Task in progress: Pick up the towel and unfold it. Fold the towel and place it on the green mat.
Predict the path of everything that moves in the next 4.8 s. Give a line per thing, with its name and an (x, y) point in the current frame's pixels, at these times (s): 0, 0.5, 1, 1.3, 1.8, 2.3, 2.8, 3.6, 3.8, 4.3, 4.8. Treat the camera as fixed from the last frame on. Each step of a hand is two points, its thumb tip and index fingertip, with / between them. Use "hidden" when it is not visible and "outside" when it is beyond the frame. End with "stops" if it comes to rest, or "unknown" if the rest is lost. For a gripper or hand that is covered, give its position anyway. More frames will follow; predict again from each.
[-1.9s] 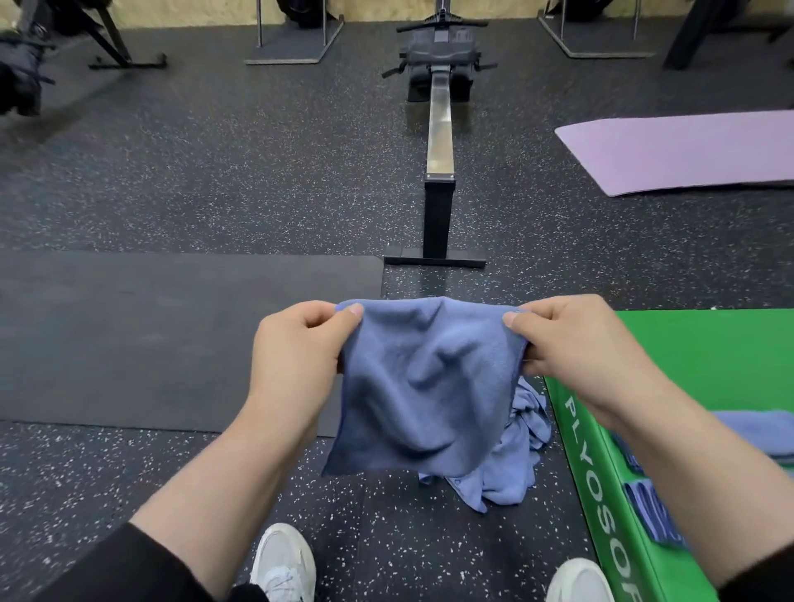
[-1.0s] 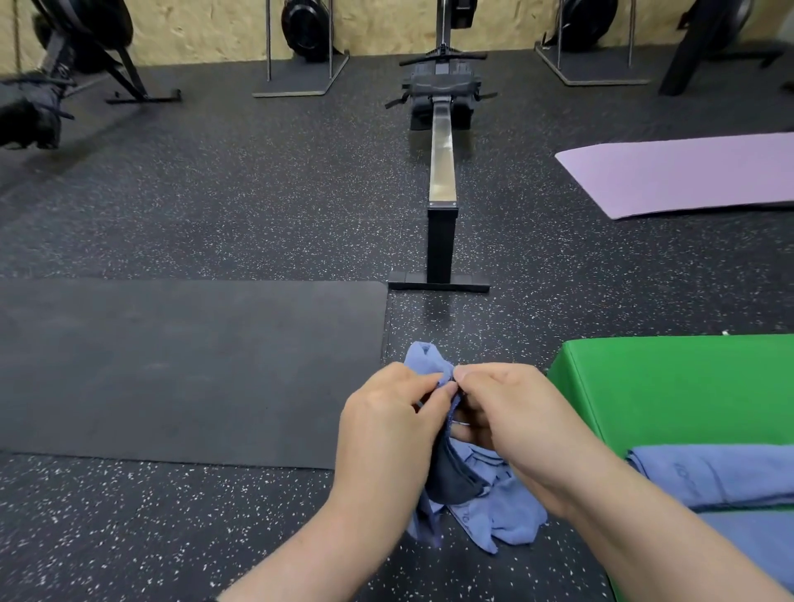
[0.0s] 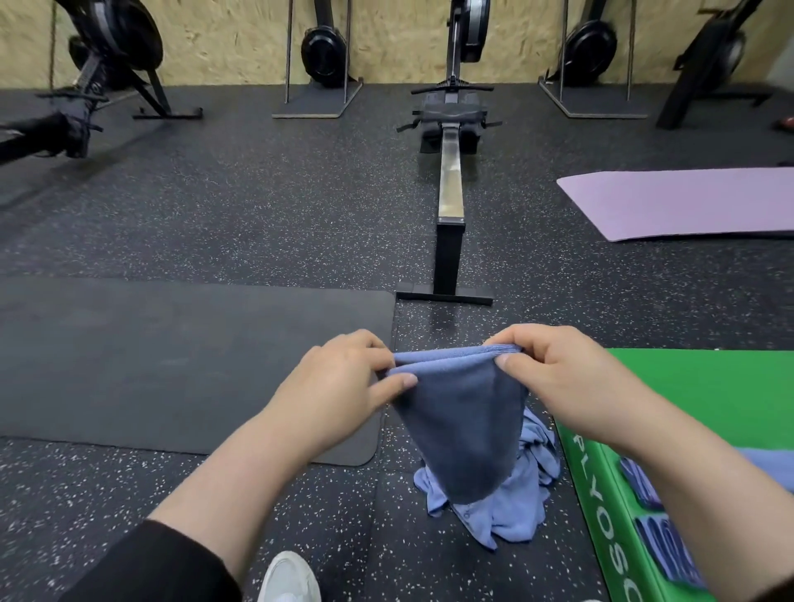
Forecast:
blue microfiber towel: (462, 420) (439, 413) (437, 373) (455, 371) (443, 390) (443, 359) (438, 351) (441, 401) (457, 394) (497, 383) (654, 377)
left hand: (414, 376)/(393, 385) (390, 363)/(360, 358) (398, 312)/(384, 326) (439, 334)/(424, 315) (436, 329)/(410, 344) (426, 331)/(464, 330) (436, 335)/(440, 350) (463, 390)/(448, 371) (459, 432)/(455, 400) (444, 439)/(433, 429) (557, 421)/(542, 417)
right hand: (501, 355)/(481, 365) (513, 357)/(512, 372) (502, 316)/(497, 327) (497, 312)/(491, 320) (463, 341)/(474, 346) (463, 345)/(452, 346) (446, 321)/(442, 326) (465, 335)/(469, 335) (512, 303)/(506, 308) (590, 312)/(575, 314) outside/(793, 326)

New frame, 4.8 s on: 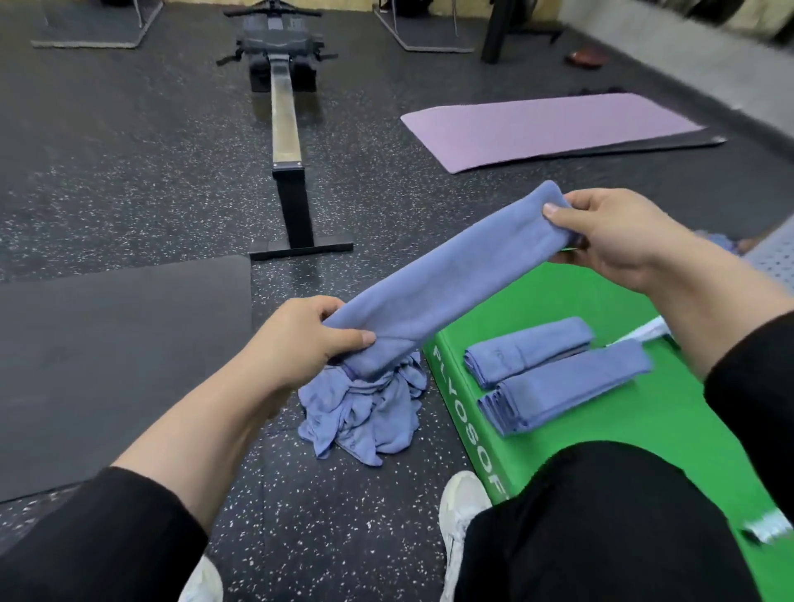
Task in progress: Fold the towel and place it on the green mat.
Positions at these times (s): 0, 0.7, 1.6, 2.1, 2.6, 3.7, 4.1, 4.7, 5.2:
blue microfiber towel: (449, 281) (551, 317) (534, 330) stops
blue towel with logo: hidden (362, 354) (362, 354) (362, 354) (337, 364) (332, 340) (319, 368) (304, 312) (287, 355)
left hand: (372, 338)/(360, 338) (485, 350)/(475, 336) (486, 354)/(485, 353) (358, 366)/(355, 370) (301, 375)/(302, 380) (312, 316)/(309, 322) (263, 285)/(277, 296) (230, 289)/(214, 313) (283, 289)/(257, 314)
right hand: (543, 207)/(535, 218) (602, 307)/(609, 312) (544, 318)/(556, 311) (382, 327)/(387, 322) (361, 355)/(357, 343) (314, 285)/(305, 292) (296, 280)/(302, 291) (305, 259)/(313, 259) (307, 260)/(313, 271)

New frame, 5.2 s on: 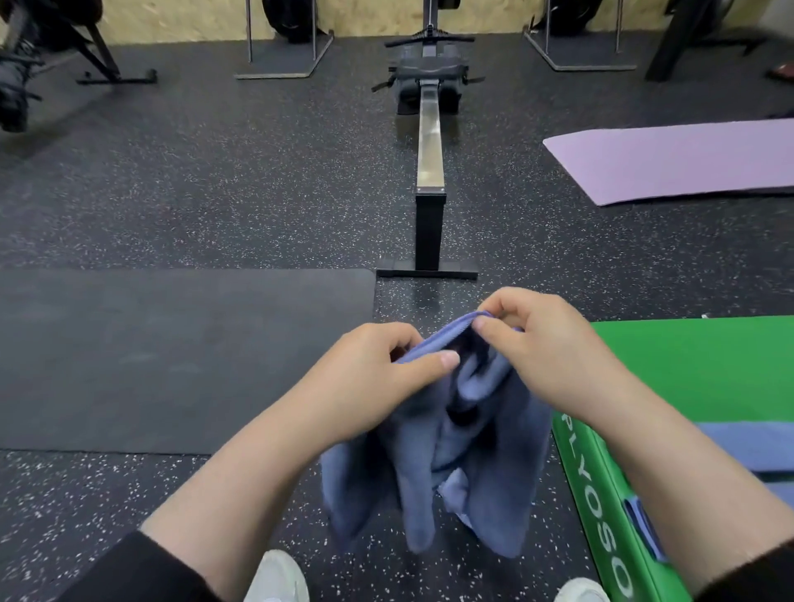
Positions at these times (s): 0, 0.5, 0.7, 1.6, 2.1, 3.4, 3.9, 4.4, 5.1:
blue towel with logo: (440, 428) (482, 358) (457, 361) (453, 391) (454, 431) (409, 406) (437, 419) (458, 416) (439, 407)
left hand: (451, 356)/(416, 375) (377, 316)/(371, 348) (395, 309)/(381, 342) (406, 348)/(414, 309) (368, 318)/(373, 330) (404, 324)/(411, 300) (428, 342)/(446, 304) (436, 377)/(452, 373) (255, 404)/(277, 405)
right hand: (475, 320)/(480, 334) (505, 307)/(509, 328) (479, 325)/(471, 319) (454, 346)/(444, 351) (456, 366)/(505, 380) (445, 357)/(424, 357) (442, 320)/(418, 331) (485, 341)/(448, 359) (543, 344)/(523, 354)

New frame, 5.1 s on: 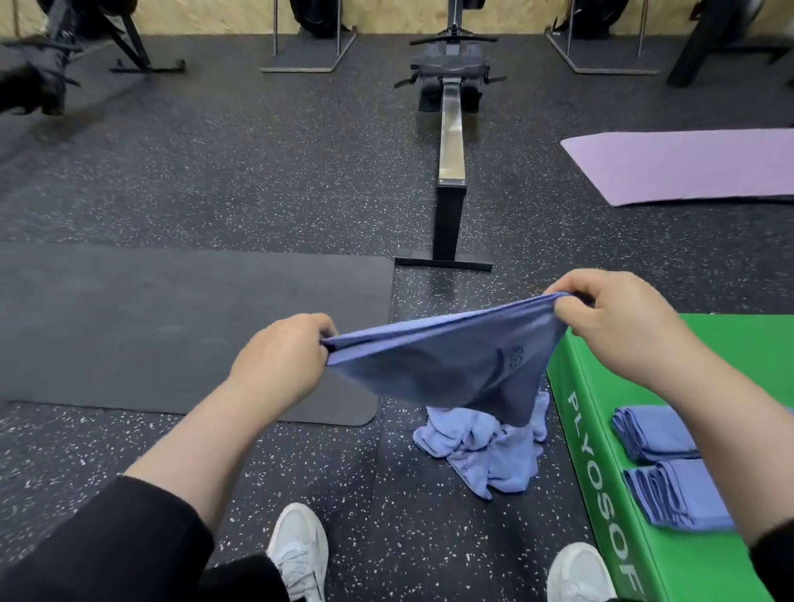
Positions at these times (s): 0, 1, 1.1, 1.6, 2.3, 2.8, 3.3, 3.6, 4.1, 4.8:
blue towel with logo: (465, 357) (527, 373) (553, 389) (558, 464) (514, 397) (480, 346) (427, 422) (458, 401) (482, 331) (468, 304)
left hand: (306, 349)/(324, 351) (333, 307)/(335, 325) (375, 322)/(375, 334) (577, 449)/(545, 379) (361, 350)/(383, 342) (343, 288)/(351, 308) (499, 341)/(486, 348) (472, 338)/(461, 332) (358, 336)/(343, 349) (331, 248)/(338, 262)
right hand: (560, 304)/(542, 311) (595, 307)/(579, 309) (586, 310)/(571, 315) (575, 312)/(557, 321) (598, 290)/(579, 295) (638, 294)/(614, 283) (481, 377)/(468, 320) (463, 302)/(458, 319) (568, 256)/(557, 270) (606, 245)/(587, 243)

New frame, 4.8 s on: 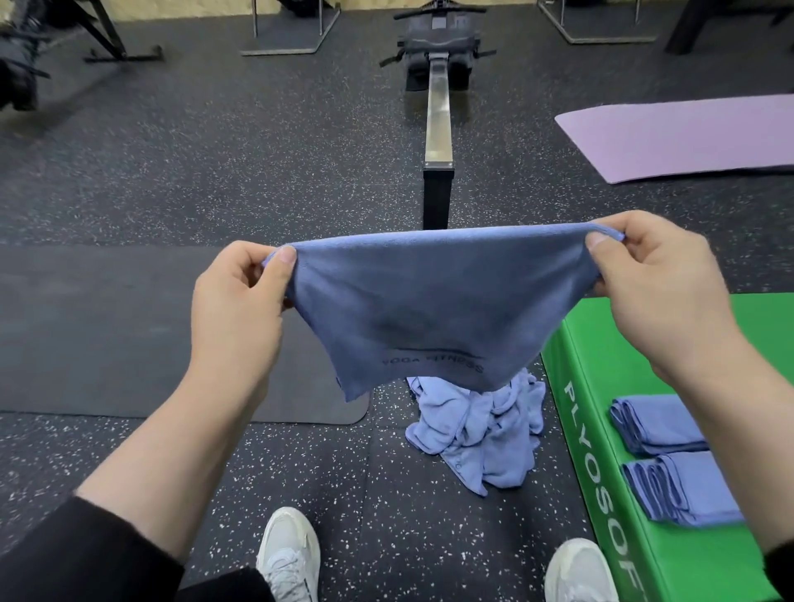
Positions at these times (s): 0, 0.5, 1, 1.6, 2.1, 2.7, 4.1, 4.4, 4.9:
blue towel with logo: (440, 304) (427, 324) (426, 382) (423, 343) (441, 380) (439, 357) (421, 356) (423, 333) (439, 333)
left hand: (285, 246)/(293, 262) (313, 270)/(313, 295) (425, 306)/(423, 326) (387, 310)/(402, 295) (414, 387)/(406, 380) (389, 329)/(362, 335) (429, 307)/(406, 325) (437, 315)/(432, 318) (431, 316)/(414, 276)
right hand: (594, 232)/(573, 230) (543, 258)/(532, 271) (445, 315)/(434, 340) (460, 313)/(437, 317) (484, 316)/(457, 319) (498, 305)/(480, 312) (451, 315)/(444, 313) (443, 320)/(419, 327) (478, 294)/(449, 280)

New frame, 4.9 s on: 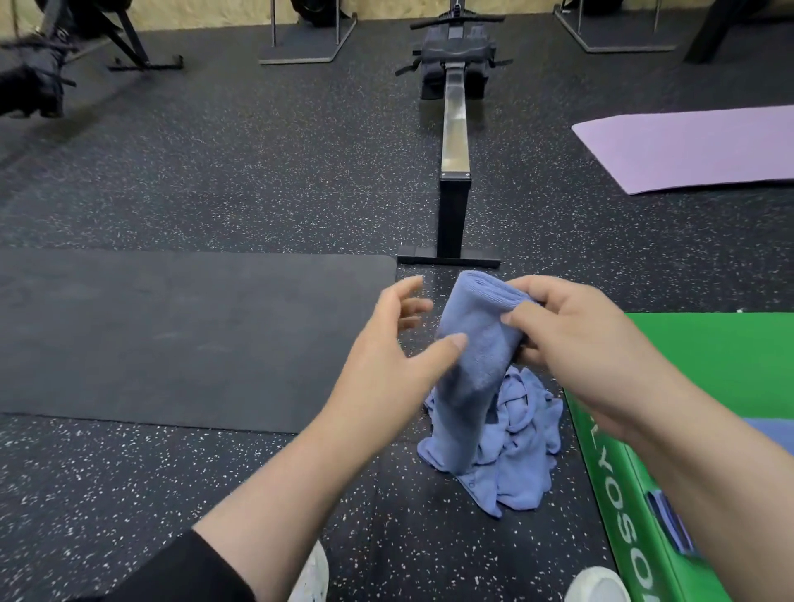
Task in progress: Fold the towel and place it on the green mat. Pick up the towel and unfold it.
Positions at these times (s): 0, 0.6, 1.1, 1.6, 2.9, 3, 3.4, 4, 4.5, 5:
blue towel with logo: (471, 366) (476, 419) (501, 409) (631, 424) outside outside stops
blue microfiber towel: hidden hidden hidden hidden (473, 392) (473, 392) (473, 392) (473, 392) (465, 397) (478, 360)
left hand: (456, 340)/(439, 297) (471, 434)/(459, 394) (417, 448)/(406, 439) (460, 426)/(448, 413) (689, 437)/(679, 408) (694, 444)/(695, 425) (676, 428)/(666, 409) (459, 400)/(456, 396) (436, 400)/(434, 399) (448, 358)/(447, 354)
right hand: (507, 318)/(476, 303) (535, 276)/(525, 274) (599, 276)/(590, 284) (749, 283)/(743, 294) outside outside (762, 405)/(768, 398) (518, 379)/(521, 370) (488, 401)/(500, 403) (516, 309)/(509, 313)

